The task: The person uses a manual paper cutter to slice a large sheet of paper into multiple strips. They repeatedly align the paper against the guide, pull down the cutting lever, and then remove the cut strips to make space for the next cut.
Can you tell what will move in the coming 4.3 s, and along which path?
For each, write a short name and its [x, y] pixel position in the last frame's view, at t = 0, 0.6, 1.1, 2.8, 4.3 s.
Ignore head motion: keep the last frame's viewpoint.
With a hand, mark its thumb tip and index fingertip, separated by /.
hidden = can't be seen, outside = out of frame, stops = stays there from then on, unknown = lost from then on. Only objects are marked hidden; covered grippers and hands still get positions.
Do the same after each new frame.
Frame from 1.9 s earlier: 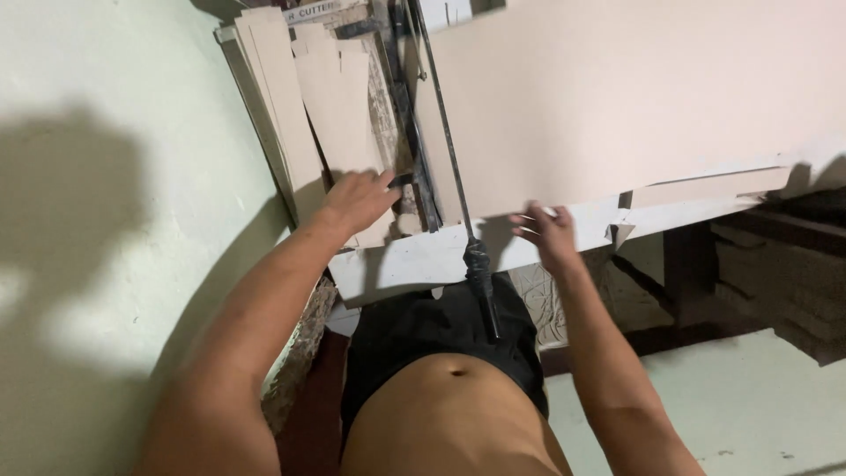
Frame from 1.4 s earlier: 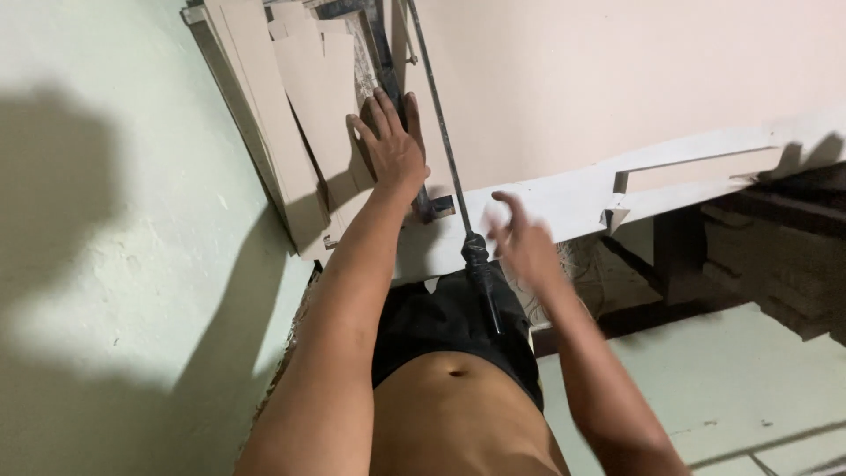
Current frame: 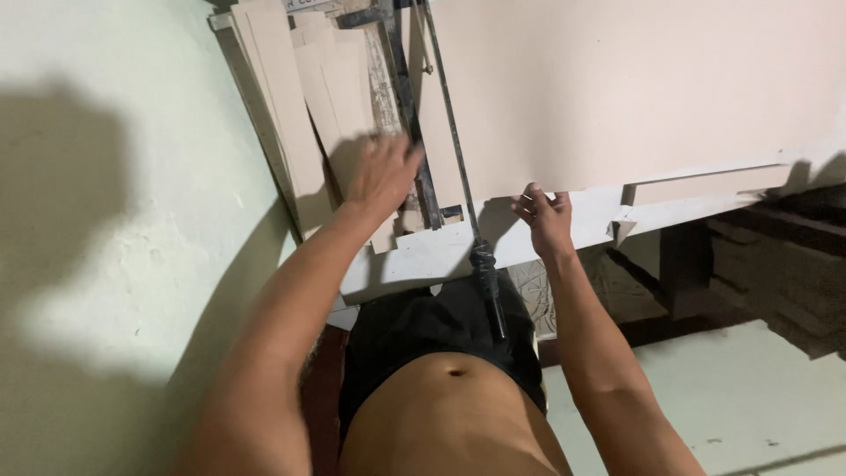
beige paper strip: hidden hidden hidden [433, 111] [354, 114]
left hand: [408, 175]/[413, 154] [421, 164]/[424, 90] [434, 187]/[431, 191] [439, 192]/[437, 198] [437, 171]/[442, 112]
right hand: [535, 184]/[541, 180] [468, 268]/[482, 227] [538, 206]/[548, 205] [547, 191]/[560, 189] [476, 286]/[498, 243]

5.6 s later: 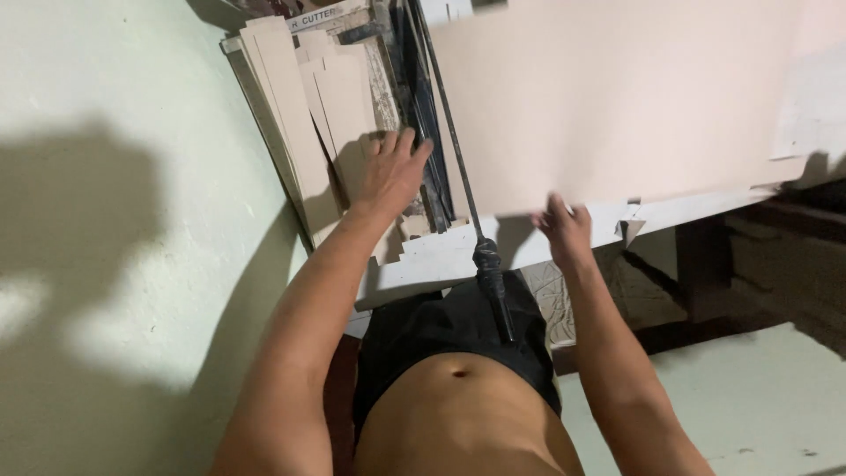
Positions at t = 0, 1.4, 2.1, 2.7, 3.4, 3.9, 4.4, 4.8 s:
large beige paper sheet: [611, 103] [596, 91] [596, 91] [589, 94] [587, 87] [587, 87] [586, 96] [570, 87]
beige paper strip: hidden hidden [433, 104] [358, 132] [358, 128] [358, 128] hidden hidden
beige paper strip: hidden hidden hidden hidden [435, 116] [420, 132] [358, 121] [358, 121]
left hand: [410, 168]/[427, 148] [429, 176]/[420, 100] [454, 150]/[448, 133] [414, 179]/[422, 146] [434, 177]/[422, 107] [448, 213]/[439, 225] [425, 170]/[430, 135] [416, 167]/[419, 99]
right hand: [553, 194]/[555, 201] [513, 203]/[512, 215] [483, 280]/[504, 239] [528, 186]/[531, 190] [467, 251]/[478, 220] [545, 179]/[573, 180] [527, 189]/[531, 185] [464, 261]/[499, 208]

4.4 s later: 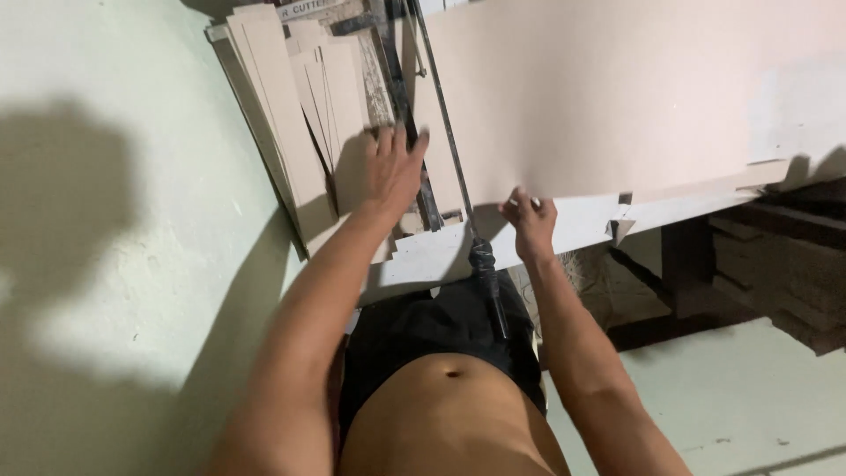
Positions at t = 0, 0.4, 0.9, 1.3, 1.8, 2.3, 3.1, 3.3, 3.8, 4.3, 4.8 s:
large beige paper sheet: [579, 100] [567, 92] [567, 92] [567, 92] [765, 137] [743, 97] [616, 98] [589, 110] [558, 91] [545, 80] [545, 80]
beige paper strip: hidden hidden [429, 110] [359, 123] [346, 117] stops
left hand: [419, 173]/[424, 137] [408, 169]/[413, 100] [434, 169]/[430, 150] [385, 214]/[395, 216] [383, 218]/[393, 192] [421, 299]/[409, 267] [449, 237]/[439, 209] [435, 198]/[430, 164] [436, 166]/[414, 113] [421, 165]/[415, 91] [441, 158]/[441, 140]
right hand: [519, 192]/[523, 188] [460, 266]/[494, 212] [471, 284]/[499, 231] [544, 221]/[559, 210] [787, 97]/[760, 119] outside [553, 191]/[557, 187] [525, 200]/[528, 197] [495, 178]/[498, 179] [455, 268]/[479, 227] [505, 207]/[519, 200]

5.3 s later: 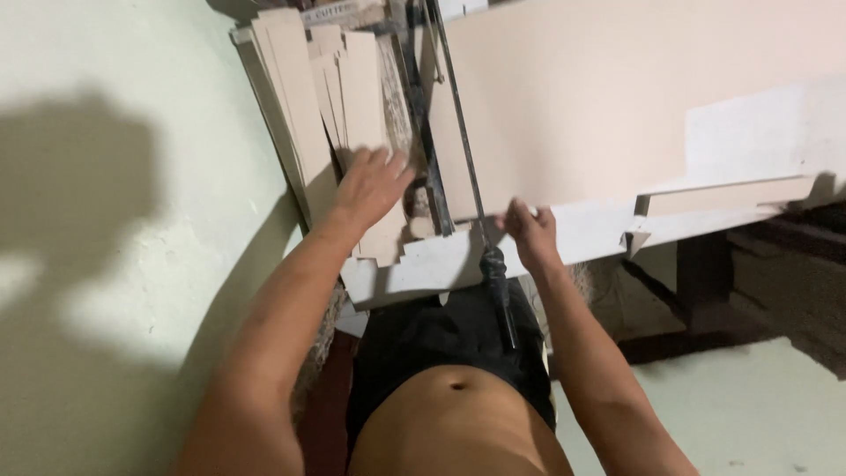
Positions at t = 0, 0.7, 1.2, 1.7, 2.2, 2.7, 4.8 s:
beige paper strip: hidden [444, 116] [439, 119] [360, 113] [360, 113] [360, 113] hidden
left hand: [398, 190]/[410, 171] [435, 173]/[432, 101] [452, 198]/[451, 188] [429, 176]/[425, 125] [436, 171]/[428, 101] [439, 170]/[427, 95] [444, 204]/[446, 216]
right hand: [518, 198]/[525, 202] [471, 258]/[485, 228] [540, 186]/[546, 195] [508, 188]/[510, 194] [468, 270]/[496, 222] [469, 253]/[485, 225] [546, 194]/[563, 194]

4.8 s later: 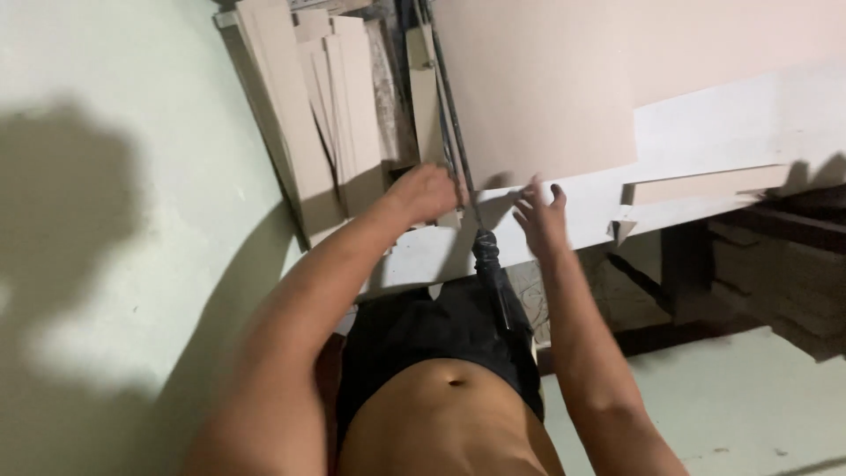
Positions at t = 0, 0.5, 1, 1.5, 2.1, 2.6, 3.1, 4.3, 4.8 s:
large beige paper sheet: [535, 87] [508, 104] [518, 95] [518, 95] [499, 94] stops
beige paper strip: [427, 126] [358, 109] [358, 109] [358, 109] hidden hidden hidden hidden hidden
beige paper strip: hidden hidden [431, 112] [425, 126] [356, 108] [356, 108] [356, 108] hidden hidden
beige paper strip: hidden hidden hidden hidden hidden [434, 108] [421, 125] [351, 110] [351, 110]
left hand: [430, 198]/[432, 209] [419, 168]/[422, 107] [413, 166]/[419, 101] [436, 202]/[431, 208] [437, 175]/[419, 124] [420, 168]/[422, 103] [452, 197]/[435, 207] [434, 177]/[425, 107] [463, 188]/[452, 194]
right hand: [530, 185]/[547, 185] [503, 184]/[512, 190] [459, 257]/[473, 225] [523, 196]/[536, 197] [508, 178]/[505, 187] [459, 252]/[474, 219] [514, 198]/[526, 198] [473, 265]/[483, 227] [500, 219]/[507, 219]

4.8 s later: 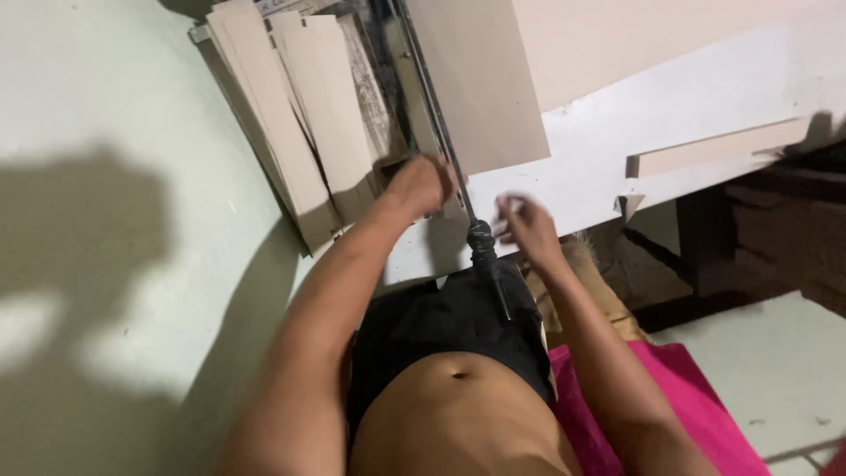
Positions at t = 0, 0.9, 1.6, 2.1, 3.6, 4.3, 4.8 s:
large beige paper sheet: [478, 79] [462, 96] [459, 85] [463, 83] [439, 90] stops
beige paper strip: [418, 112] [336, 110] [336, 110] hidden hidden hidden hidden
beige paper strip: hidden hidden [416, 100] [345, 123] [336, 106] stops
left hand: [456, 174]/[447, 182] [428, 170]/[407, 92] [413, 170]/[453, 128] [375, 211]/[388, 203] [422, 153]/[407, 109] [428, 173]/[409, 110] [429, 170]/[406, 100]
right hand: [493, 203]/[503, 202] [484, 177]/[489, 204] [470, 241]/[479, 214] [482, 174]/[517, 143] [492, 151]/[495, 132] stops

